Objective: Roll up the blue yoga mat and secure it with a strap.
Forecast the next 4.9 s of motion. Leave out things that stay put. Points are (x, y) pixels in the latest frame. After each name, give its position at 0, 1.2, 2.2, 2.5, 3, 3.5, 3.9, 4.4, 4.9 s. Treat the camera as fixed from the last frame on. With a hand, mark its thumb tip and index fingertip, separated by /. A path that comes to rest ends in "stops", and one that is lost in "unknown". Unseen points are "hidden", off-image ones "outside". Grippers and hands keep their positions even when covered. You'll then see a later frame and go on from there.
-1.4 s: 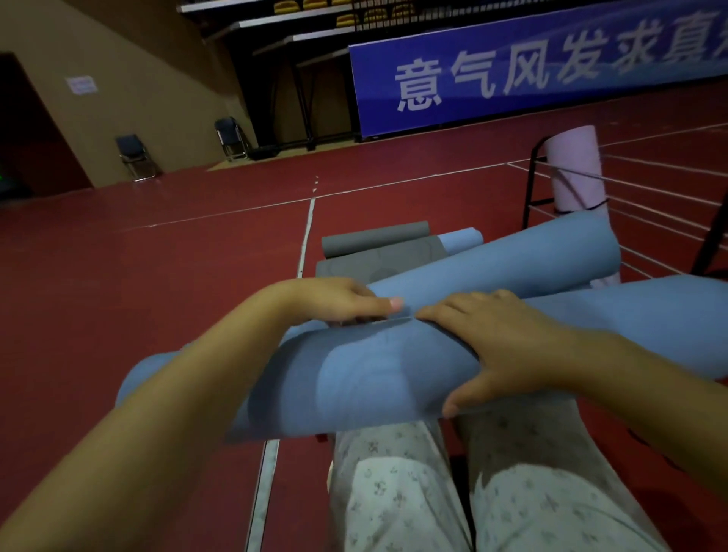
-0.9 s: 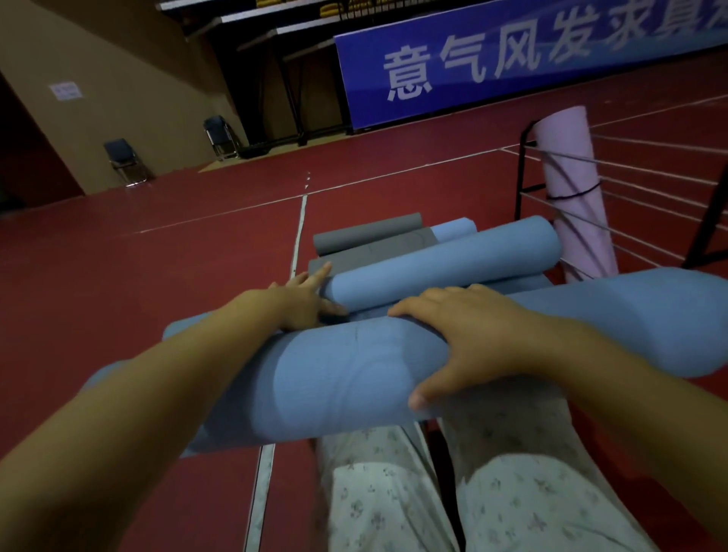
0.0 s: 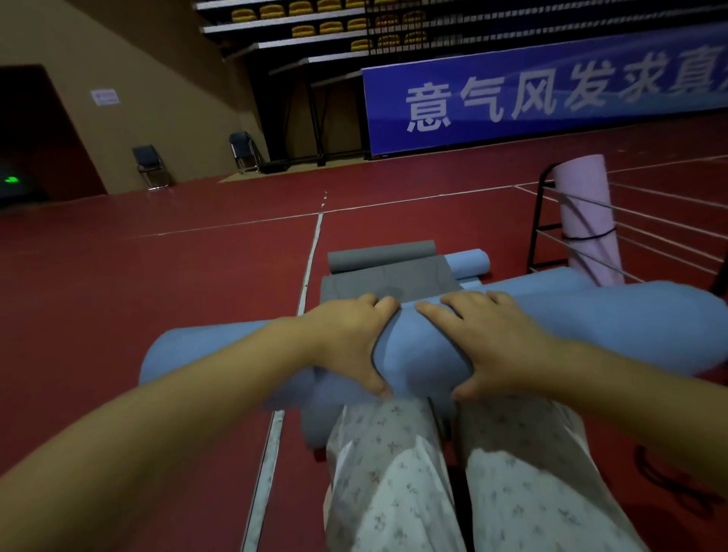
blue yoga mat: (427, 345) (425, 408) (416, 369) (409, 400) (416, 415) (425, 389) (400, 382) (412, 359) (409, 342)
left hand: (388, 395)/(395, 315) (381, 491)/(390, 362) (352, 432)/(367, 320) (346, 478)/(365, 362) (364, 351)/(367, 339) (312, 317)/(327, 286) (390, 468)/(383, 350) (367, 388)/(372, 317) (370, 396)/(363, 302)
right hand: (446, 392)/(414, 301) (454, 446)/(399, 371) (428, 412)/(391, 312) (447, 459)/(409, 337) (456, 512)/(406, 372) (414, 430)/(396, 348) (405, 399)/(395, 330) (420, 448)/(407, 326) (415, 399)/(365, 300)

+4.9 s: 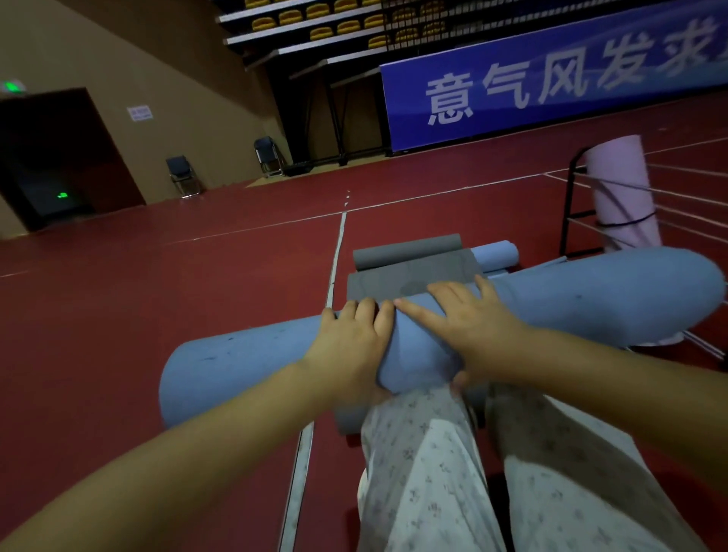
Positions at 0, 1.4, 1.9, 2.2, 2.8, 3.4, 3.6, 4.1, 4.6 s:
blue yoga mat: (438, 330) (431, 341) (435, 329) (433, 325) (395, 254) (466, 315) (467, 304) (451, 281) (431, 264)
left hand: (401, 382)/(391, 292) (381, 394)/(381, 301) (313, 349)/(291, 343) (265, 383)/(327, 369) (272, 257)/(316, 250) (427, 252)/(440, 251) (422, 235)/(429, 202) (417, 184)/(425, 183) (403, 208)/(421, 200)
right hand: (445, 385)/(393, 290) (405, 379)/(383, 294) (390, 367)/(363, 284) (391, 358)/(363, 283) (401, 287)/(386, 190) (530, 197)/(476, 231) (514, 199)/(491, 184) (474, 182)/(461, 203) (461, 206)/(444, 209)

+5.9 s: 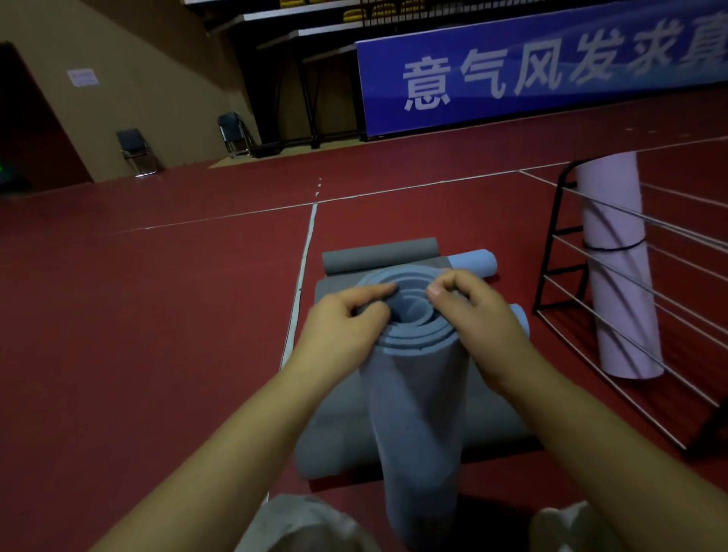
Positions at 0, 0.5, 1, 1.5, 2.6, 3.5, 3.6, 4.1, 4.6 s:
blue yoga mat: (417, 398) (447, 418) (568, 392) (632, 252) (596, 359) (651, 336) stops
black elastic loop strap: hidden hidden hidden outside (689, 509) (697, 249) (679, 262) (663, 264) (701, 262)
left hand: (388, 303)/(404, 281) (429, 313)/(416, 255) (544, 274)/(527, 266) (618, 229)/(610, 197) (592, 405)/(599, 373) (642, 272)/(625, 235) (644, 273)/(625, 218) (619, 242)/(618, 256) (711, 300)/(667, 302)
right hand: (424, 283)/(424, 295) (455, 315)/(445, 304) (577, 277)/(575, 240) (648, 247)/(654, 198) (713, 480)/(697, 487) (683, 253)/(660, 245) (671, 267)/(648, 244) (651, 270)/(636, 247) (665, 243)/(675, 228)

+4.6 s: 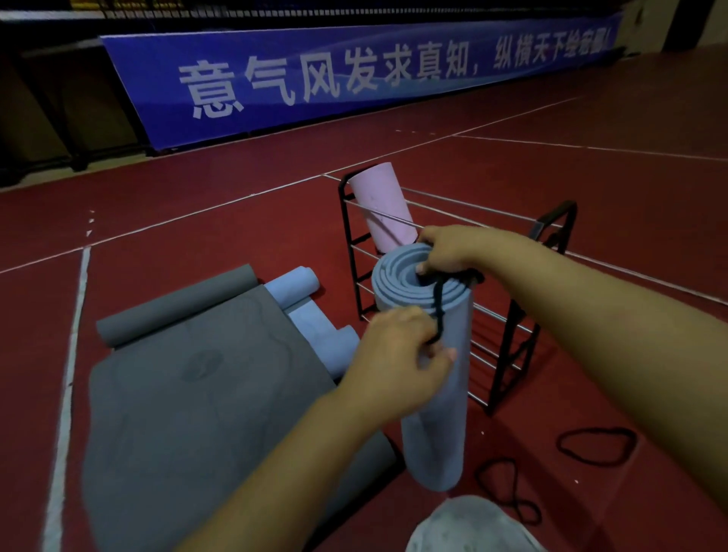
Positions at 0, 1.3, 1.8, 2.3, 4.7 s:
blue yoga mat: (430, 364) (390, 397) (365, 354) (291, 206) (417, 255)
black elastic loop strap: (440, 298) (405, 459) (398, 420) (279, 160) (429, 238)
left hand: (455, 346)/(424, 354) (336, 358)/(312, 323) (312, 288)/(309, 287) outside (385, 157)/(386, 169)
right hand: (415, 271)/(421, 250) (433, 377)/(437, 395) (407, 394)/(413, 380) (276, 148)/(338, 136) (412, 195)/(433, 202)

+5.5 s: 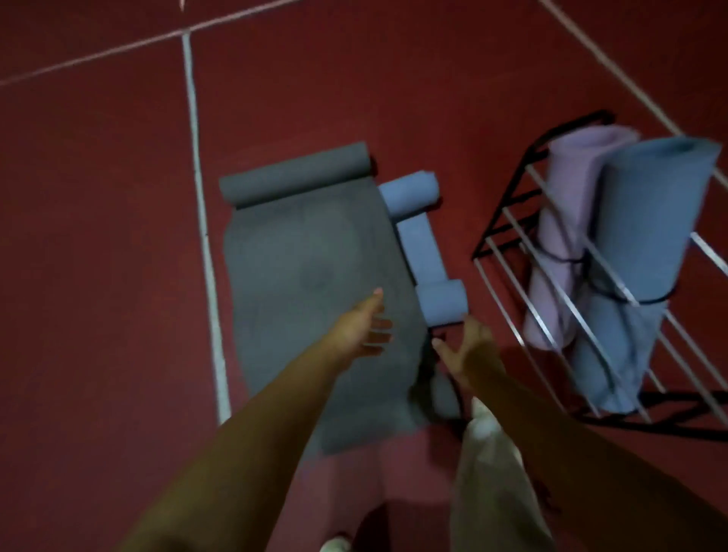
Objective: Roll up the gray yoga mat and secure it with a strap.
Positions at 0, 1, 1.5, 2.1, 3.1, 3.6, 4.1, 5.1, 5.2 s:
gray yoga mat: (318, 290) (337, 331) (336, 363) (334, 434) (348, 456) (348, 464) (349, 466) (355, 483) (354, 481)
left hand: (379, 291)/(389, 312) (345, 469)/(332, 464) outside outside outside outside outside outside outside
right hand: (432, 348)/(463, 338) (379, 474)/(386, 444) (397, 548)/(398, 526) outside outside outside outside outside outside

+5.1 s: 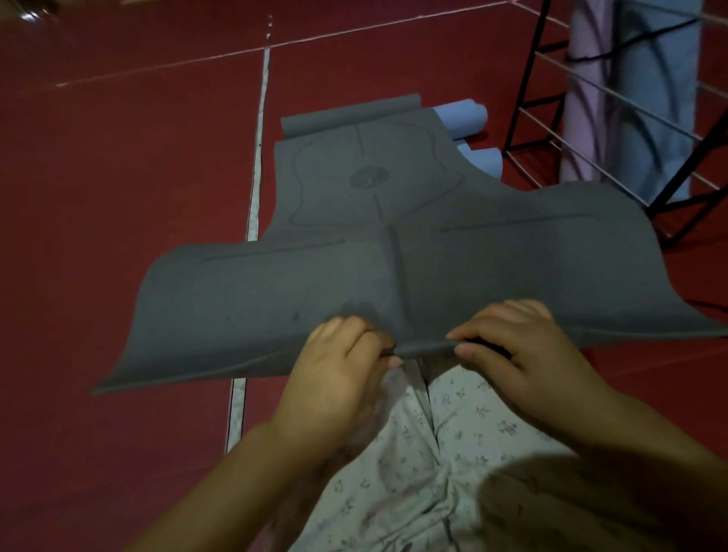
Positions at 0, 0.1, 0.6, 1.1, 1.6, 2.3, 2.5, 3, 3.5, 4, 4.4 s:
gray yoga mat: (387, 233) (386, 233) (384, 239) (379, 229) (382, 222) (384, 218) (385, 219) (383, 216) (382, 217) (384, 212) (380, 207)
left hand: (395, 349)/(384, 346) (392, 343)/(382, 337) (392, 314)/(377, 323) (398, 338)/(375, 317) (394, 331)/(381, 307) (346, 321)/(351, 314) (346, 315)/(348, 306) (362, 328)/(347, 291) (350, 302)/(342, 284) (346, 264)/(332, 277) (342, 288)/(334, 270)
right hand: (457, 341)/(444, 342) (453, 335)/(447, 333) (443, 312)/(446, 317) (441, 314)/(464, 308) (470, 319)/(464, 307) (470, 328)/(461, 293) (471, 314)/(472, 278) (475, 280)/(471, 282) (473, 295)/(483, 267) (467, 260)/(477, 260) (466, 265)/(484, 253)

